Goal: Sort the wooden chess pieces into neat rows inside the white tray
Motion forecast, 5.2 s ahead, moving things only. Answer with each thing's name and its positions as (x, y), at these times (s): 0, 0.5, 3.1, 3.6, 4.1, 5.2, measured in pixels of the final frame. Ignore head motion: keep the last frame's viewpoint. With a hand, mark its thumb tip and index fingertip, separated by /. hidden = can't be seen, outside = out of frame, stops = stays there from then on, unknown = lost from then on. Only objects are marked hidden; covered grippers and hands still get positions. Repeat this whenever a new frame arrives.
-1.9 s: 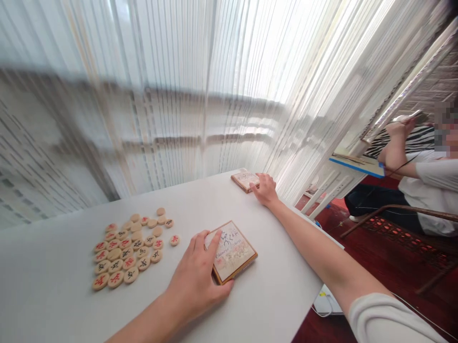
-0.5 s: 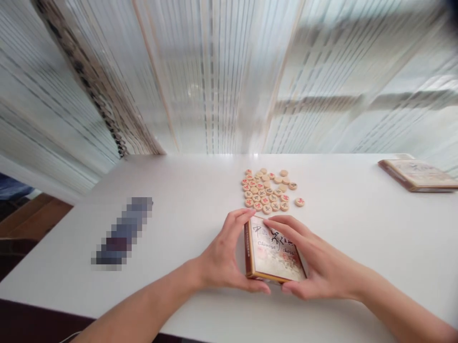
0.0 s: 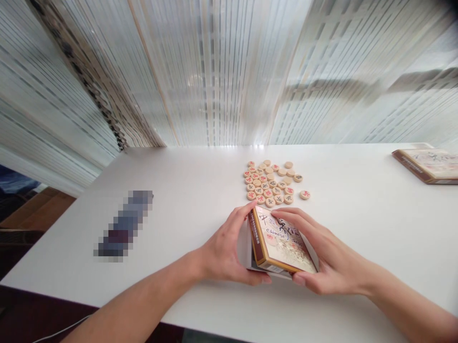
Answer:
printed chess box lid: (282, 242) (318, 218) hidden outside outside hidden
white cardboard tray: (258, 264) (259, 245) (246, 240) (246, 240) (246, 240) (281, 259)
left hand: (269, 286)/(259, 201) (256, 269)/(256, 204) unknown
right hand: (292, 282)/(273, 216) (336, 251)/(291, 196) unknown

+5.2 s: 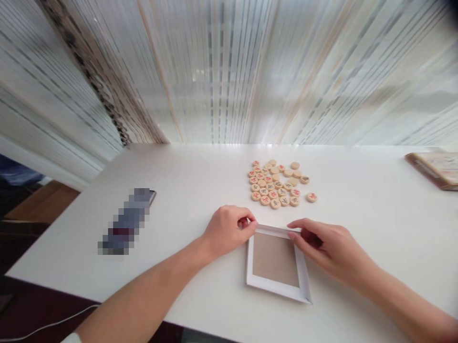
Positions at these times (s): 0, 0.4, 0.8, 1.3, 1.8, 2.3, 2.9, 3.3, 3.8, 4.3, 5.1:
left hand: (246, 223)/(247, 228) (211, 208)/(210, 220) (168, 209)/(164, 221) (183, 203)/(175, 212) (242, 190)/(242, 191) (242, 194)/(244, 195) (240, 191)/(241, 192) (240, 190)/(239, 191) (240, 192)/(240, 193) stops
right hand: (285, 232)/(282, 234) (295, 232)/(289, 225) (288, 232)/(283, 227) (294, 223)/(288, 221) (311, 201)/(306, 204) (311, 199)/(305, 204) (300, 159)/(296, 159) (294, 180)/(297, 178) (291, 174)/(289, 177) (278, 180)/(276, 185) (274, 185)/(273, 182)

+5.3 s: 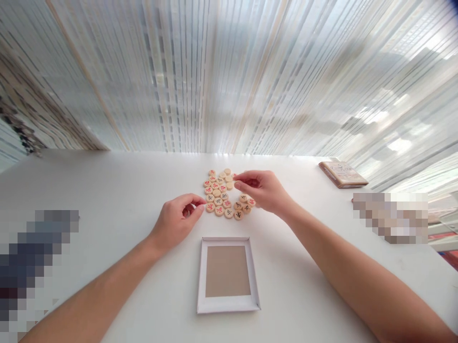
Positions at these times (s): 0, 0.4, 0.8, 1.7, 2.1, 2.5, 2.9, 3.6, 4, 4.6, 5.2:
wooden chess piece with black 将: (237, 183) (233, 217) (229, 242) (228, 247) (229, 249) (228, 251) (230, 255) (229, 251) (234, 258) (234, 263) (231, 248)
left hand: (202, 206)/(204, 208) (222, 225)/(223, 218) (230, 241)/(235, 238) (226, 254)/(231, 241) (225, 252)/(233, 249) (225, 256)/(233, 245) (226, 260)/(239, 249) (228, 260)/(237, 243) (233, 274)/(243, 251) (238, 276)/(247, 257) (225, 256)/(234, 245)
right hand: (235, 185)/(233, 183) (230, 216)/(230, 207) (229, 251)/(228, 236) (229, 254)/(226, 246) (227, 257)/(224, 250) (227, 259)/(225, 252) (225, 264)/(231, 258) (230, 271)/(229, 255) (230, 287)/(236, 265) (230, 277)/(240, 274) (233, 258)/(228, 248)

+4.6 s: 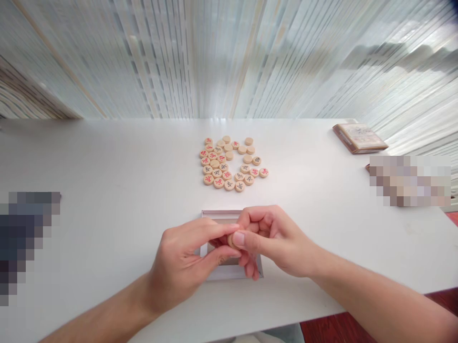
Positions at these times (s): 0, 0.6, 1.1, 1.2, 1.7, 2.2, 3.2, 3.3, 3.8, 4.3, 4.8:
wooden chess piece with black 将: (234, 240) (231, 223) (231, 228) (232, 231) (232, 234) (230, 224) (241, 240) (241, 239) (238, 237) (240, 242) (229, 233)
left hand: (239, 250)/(250, 231) (224, 229)/(234, 218) (233, 237)/(232, 231) (235, 239)/(232, 225) (234, 239)/(242, 223) (226, 225)/(235, 211) (235, 247)/(246, 236) (236, 248)/(246, 237) (231, 246)/(242, 228) (235, 249)/(244, 232) (230, 237)/(231, 237)
right hand: (230, 253)/(241, 247) (234, 232)/(226, 222) (235, 236)/(226, 222) (235, 237)/(225, 223) (235, 240)/(226, 228) (233, 235)/(227, 220) (222, 254)/(248, 258) (222, 251)/(248, 258) (233, 241)/(250, 257) (233, 253)/(250, 257) (236, 243)/(230, 238)

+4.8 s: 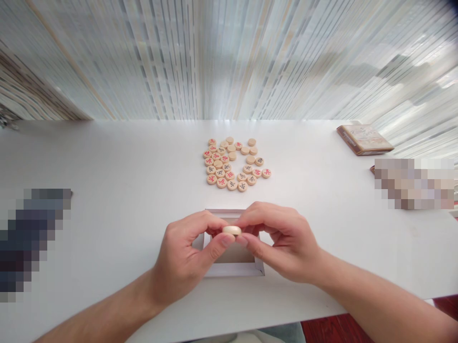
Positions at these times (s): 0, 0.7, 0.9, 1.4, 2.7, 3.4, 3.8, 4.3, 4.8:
white cardboard tray: (233, 247) (233, 247) (233, 247) (239, 263) (243, 263) (251, 265) stops
wooden chess piece with black 将: (232, 231) (233, 229) (228, 226) (224, 236) stops
wooden chess piece with red 帅: (258, 172) (258, 172) (258, 172) (258, 172) (258, 172) (258, 172) (258, 172) (258, 172) (246, 201)
left hand: (233, 235)/(234, 235) (206, 216)/(217, 228) (200, 202)/(201, 207) (215, 221)/(216, 235) (215, 223)/(216, 236) (213, 208)/(210, 221) (213, 208)/(209, 223) (214, 208)/(211, 222) (215, 209)/(217, 208)
right hand: (238, 240)/(232, 235) (236, 235)/(232, 225) (234, 232)/(229, 226) (231, 238)/(228, 236) (227, 238)/(225, 236) (251, 198)/(250, 208) (265, 170)/(261, 166) (257, 174)/(255, 171) (249, 198)/(235, 194)

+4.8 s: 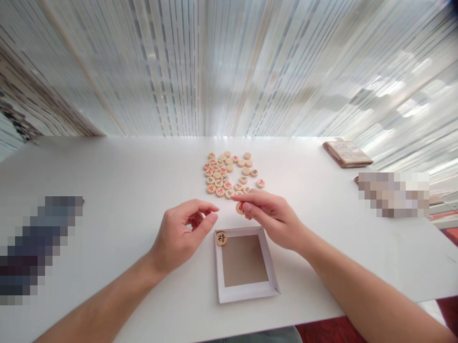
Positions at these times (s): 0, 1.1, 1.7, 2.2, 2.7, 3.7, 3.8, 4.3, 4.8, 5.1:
wooden chess piece with red 帅: (241, 207) (234, 239) (233, 234) (236, 241) (240, 245) (242, 241) (242, 242) (240, 246) (232, 233) (231, 228)
left hand: (214, 215)/(217, 215) (237, 249)/(239, 237) (236, 245)/(236, 229) (242, 256)/(236, 240) (241, 252)/(240, 241) (239, 251)/(245, 239) (239, 251)/(244, 240) (239, 257)/(245, 238) (224, 236)/(240, 228) (226, 237)/(234, 222)
right hand: (244, 204)/(232, 202) (227, 241)/(238, 243) (234, 237)/(234, 240) (228, 261)/(233, 255) (233, 234)/(253, 262) (229, 245)/(226, 270) (230, 243)/(231, 271) (238, 250)/(234, 274) (234, 244)/(242, 250) (238, 232)/(234, 231)

